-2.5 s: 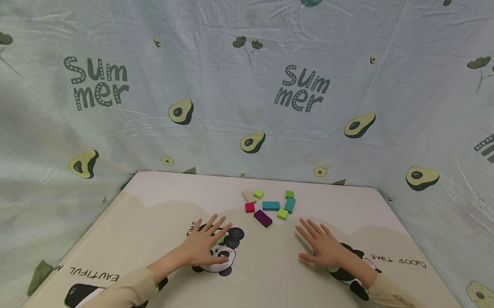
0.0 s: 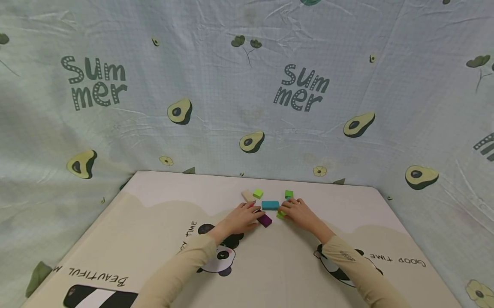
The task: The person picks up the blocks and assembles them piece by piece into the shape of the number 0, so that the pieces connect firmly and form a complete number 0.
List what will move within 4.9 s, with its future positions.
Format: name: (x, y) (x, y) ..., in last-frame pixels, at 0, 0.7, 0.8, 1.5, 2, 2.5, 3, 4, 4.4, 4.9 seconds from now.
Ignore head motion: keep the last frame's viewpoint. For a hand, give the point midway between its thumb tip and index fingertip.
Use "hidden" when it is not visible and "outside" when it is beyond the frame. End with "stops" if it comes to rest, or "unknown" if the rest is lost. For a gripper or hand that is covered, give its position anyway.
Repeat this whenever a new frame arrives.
purple rectangular block: (264, 220) (265, 221) (266, 221) (267, 227) (266, 239) (268, 244) stops
left hand: (258, 219) (262, 218) (262, 218) (262, 227) (261, 239) (264, 245) stops

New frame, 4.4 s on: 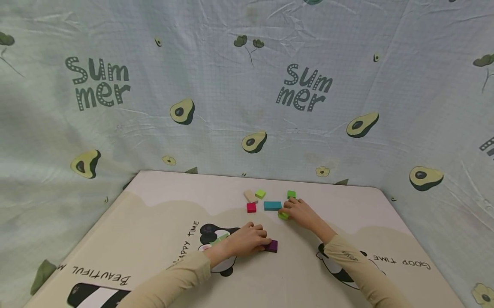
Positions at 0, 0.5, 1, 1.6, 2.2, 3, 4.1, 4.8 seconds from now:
lime green square block: (283, 216) (285, 217) (288, 222) (289, 233) (285, 241) stops
right hand: (280, 217) (282, 216) (284, 222) (282, 234) (279, 241) stops

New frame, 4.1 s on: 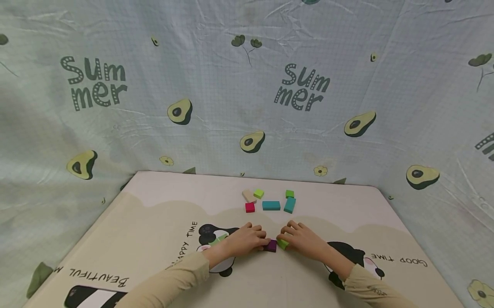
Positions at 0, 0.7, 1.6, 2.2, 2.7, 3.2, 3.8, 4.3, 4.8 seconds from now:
red square block: (250, 207) (250, 207) (250, 207) (250, 207) (251, 207) (251, 209) (252, 214) (250, 221) (248, 233)
left hand: (263, 247) (263, 247) (263, 241) (250, 217) (246, 206) (249, 205) (249, 212) (248, 219) (246, 232)

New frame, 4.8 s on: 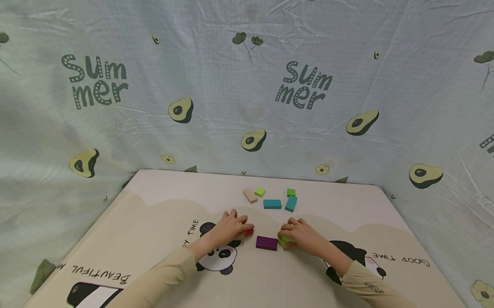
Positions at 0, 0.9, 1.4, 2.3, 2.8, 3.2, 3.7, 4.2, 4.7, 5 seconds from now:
right hand: (277, 244) (277, 244) (277, 244) (278, 244) (277, 244) (278, 245) (278, 244) (278, 242) (281, 235) (286, 225)

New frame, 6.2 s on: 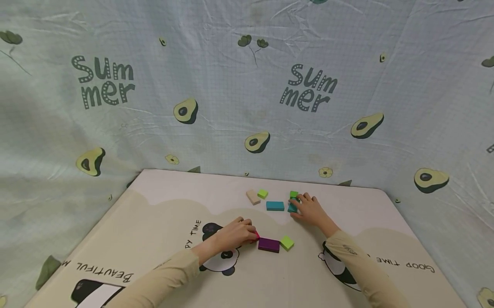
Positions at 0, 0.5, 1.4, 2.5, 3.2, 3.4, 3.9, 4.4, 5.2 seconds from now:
teal rectangular block: (293, 207) (292, 207) (294, 214) (291, 224) (290, 227) stops
right hand: (287, 207) (287, 208) (289, 213) (285, 224) (285, 228) stops

